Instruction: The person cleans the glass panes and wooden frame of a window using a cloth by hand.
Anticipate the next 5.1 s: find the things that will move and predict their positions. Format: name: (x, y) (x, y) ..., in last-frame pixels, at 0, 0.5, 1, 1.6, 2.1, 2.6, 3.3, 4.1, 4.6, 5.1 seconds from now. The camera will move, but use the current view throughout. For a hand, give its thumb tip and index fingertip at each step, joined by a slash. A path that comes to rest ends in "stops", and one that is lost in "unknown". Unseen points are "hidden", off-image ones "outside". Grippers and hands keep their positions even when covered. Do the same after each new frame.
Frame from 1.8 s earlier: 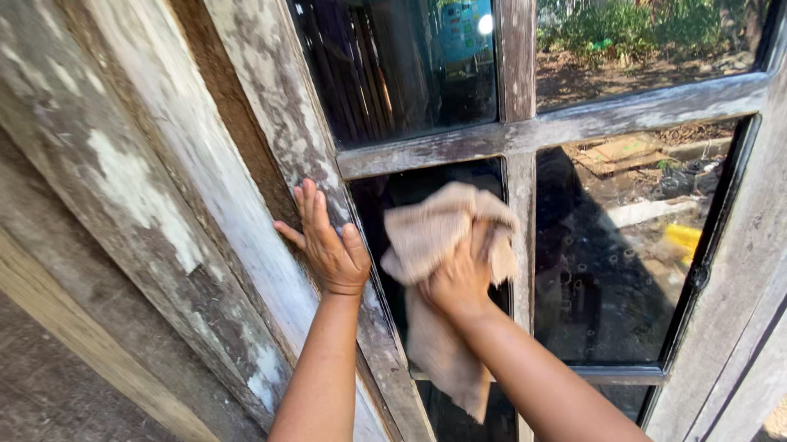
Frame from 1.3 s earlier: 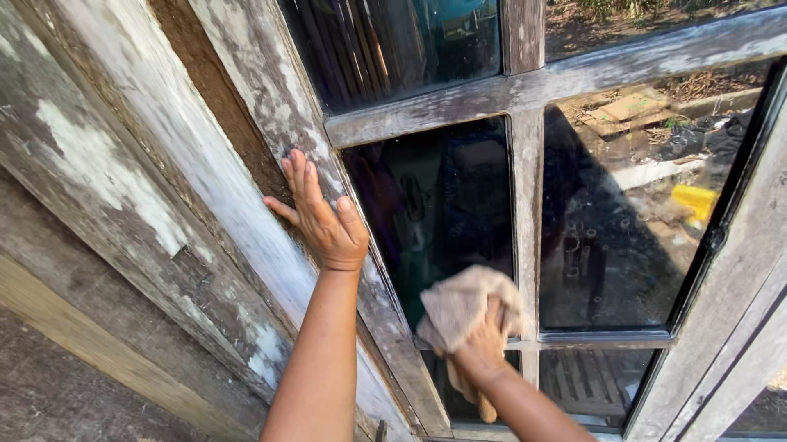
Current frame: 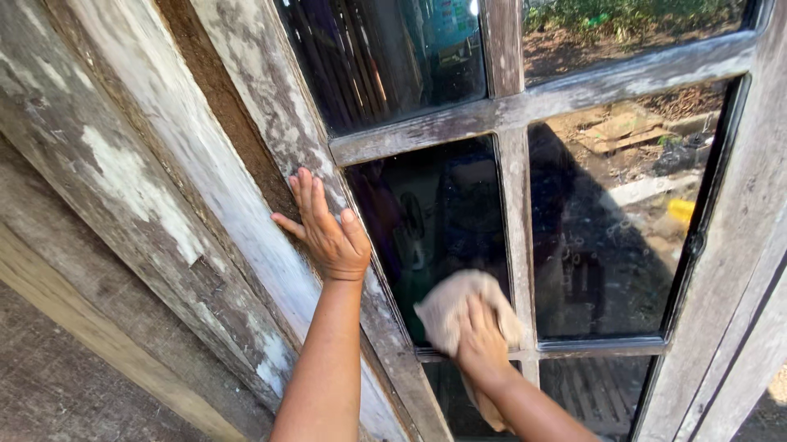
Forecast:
beige cleaning cloth: (465, 314) (472, 327) (421, 238) (451, 240) (458, 269) (455, 278) (445, 234) (448, 253) (446, 233) (463, 287)
right hand: (450, 336)/(461, 302) (441, 293)/(447, 255) (410, 245)/(406, 216) (419, 261)/(437, 215) (442, 279)/(441, 249) (447, 294)/(436, 266) (421, 276)/(426, 243) (437, 258)/(442, 219) (421, 243)/(432, 206) (438, 305)/(436, 269)

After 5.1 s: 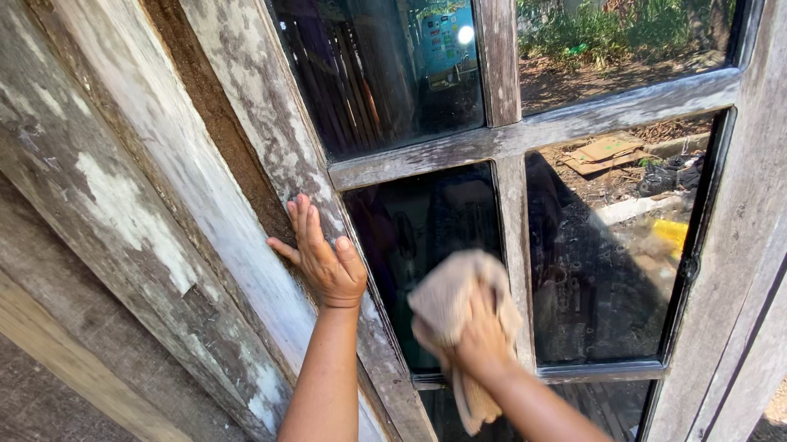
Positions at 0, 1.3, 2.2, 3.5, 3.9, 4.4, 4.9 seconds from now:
beige cleaning cloth: (461, 311) (453, 281) (451, 285) (452, 280) (449, 255) (454, 270) (457, 273)
left hand: (338, 235)/(310, 205) (491, 246)/(471, 211) (464, 250)/(459, 247) (446, 234)/(442, 229) (458, 213)/(460, 203) (450, 222)/(449, 215) (444, 221)/(441, 212)
right hand: (436, 329)/(434, 293) (498, 221)/(500, 168) (514, 187)/(514, 139) (521, 179)/(516, 140) (531, 173)/(528, 137) (531, 173)/(531, 137) (535, 170)/(539, 132)

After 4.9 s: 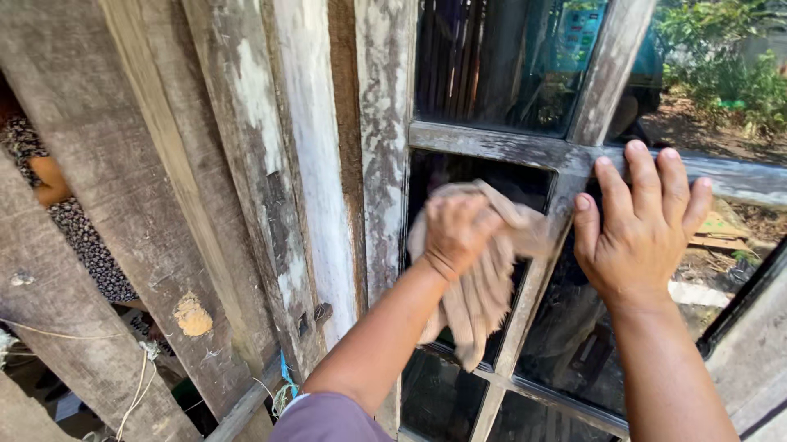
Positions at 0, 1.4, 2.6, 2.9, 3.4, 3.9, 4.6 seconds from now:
beige cleaning cloth: (472, 258) (451, 332) (437, 366) (464, 384) (606, 267) (588, 285) (547, 377)
left hand: (482, 209)/(484, 200) (471, 286)/(473, 283) (462, 347)/(466, 340) (483, 339)/(481, 334) (546, 250)/(543, 217) (514, 263)/(525, 232) (525, 299)/(540, 274)
right hand: (581, 193)/(603, 161) (577, 194)/(596, 162) (579, 211)/(602, 182) (516, 370)/(544, 345) (570, 269)/(580, 238) (571, 276)/(580, 250) (547, 326)/(547, 302)

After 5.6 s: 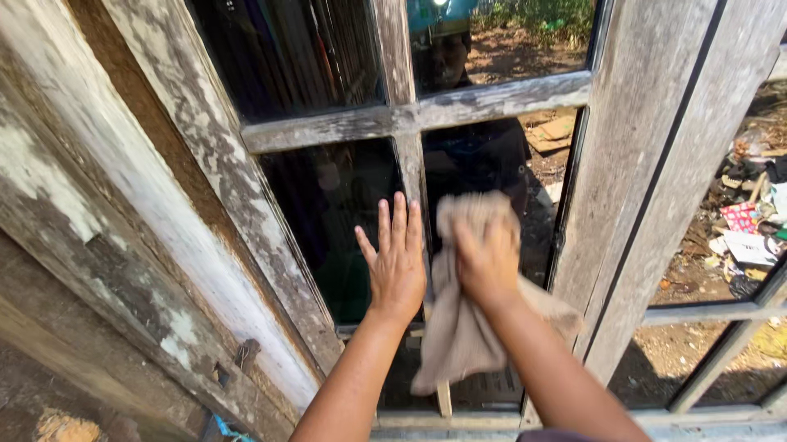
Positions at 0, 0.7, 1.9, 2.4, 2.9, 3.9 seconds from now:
beige cleaning cloth: (477, 282) (476, 321) (496, 214) (476, 213) (514, 233) (507, 291)
left hand: (416, 244)/(414, 203) (406, 247)/(412, 203) (404, 247)/(413, 203) (406, 248)/(414, 204) (399, 253)/(410, 207) (401, 245)/(409, 205)
right hand: (464, 241)/(459, 219) (477, 294)/(480, 270) (491, 199)/(492, 169) (473, 198)/(474, 169) (508, 211)/(522, 180) (510, 279)/(528, 257)

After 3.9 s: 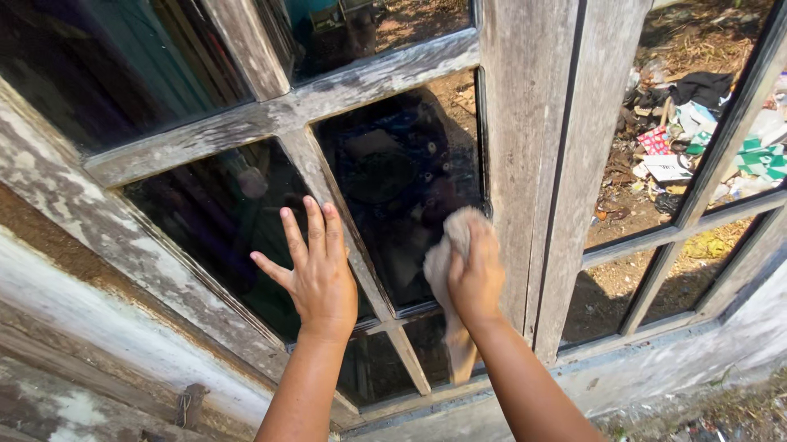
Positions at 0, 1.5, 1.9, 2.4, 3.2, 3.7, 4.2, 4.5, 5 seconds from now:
beige cleaning cloth: (457, 270) (434, 319) (477, 312) (464, 316) (457, 270) (448, 234) (421, 249) (392, 235) (434, 320)
right hand: (459, 256)/(472, 231) (422, 312)/(422, 303) (472, 278)/(482, 264) (469, 285)/(479, 263) (458, 230)/(474, 203) (435, 189)/(428, 159) (410, 217)/(394, 189) (370, 211)/(359, 183) (427, 324)/(414, 303)

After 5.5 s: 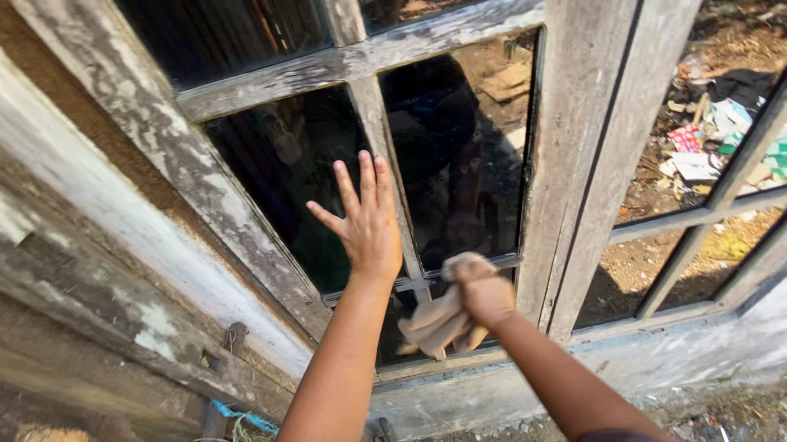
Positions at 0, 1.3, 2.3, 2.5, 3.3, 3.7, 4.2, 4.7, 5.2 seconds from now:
beige cleaning cloth: (453, 304) (466, 207) (482, 185) (470, 207) (453, 262) (440, 199) (453, 184) (483, 206) (489, 252)
left hand: (379, 202)/(380, 156) (391, 187)/(374, 153) (394, 188)/(384, 155) (392, 182)/(383, 151) (377, 195)/(384, 152) (380, 188)/(381, 150) (380, 194)/(382, 151) (382, 191)/(384, 151) (379, 197)/(381, 158)
right hand: (470, 284)/(461, 268) (445, 215)/(451, 182) (447, 203)/(460, 162) (441, 203)/(452, 166) (432, 254)/(425, 228) (415, 197)/(414, 169) (427, 162)/(442, 129) (453, 200)/(474, 166) (460, 247)/(465, 217)

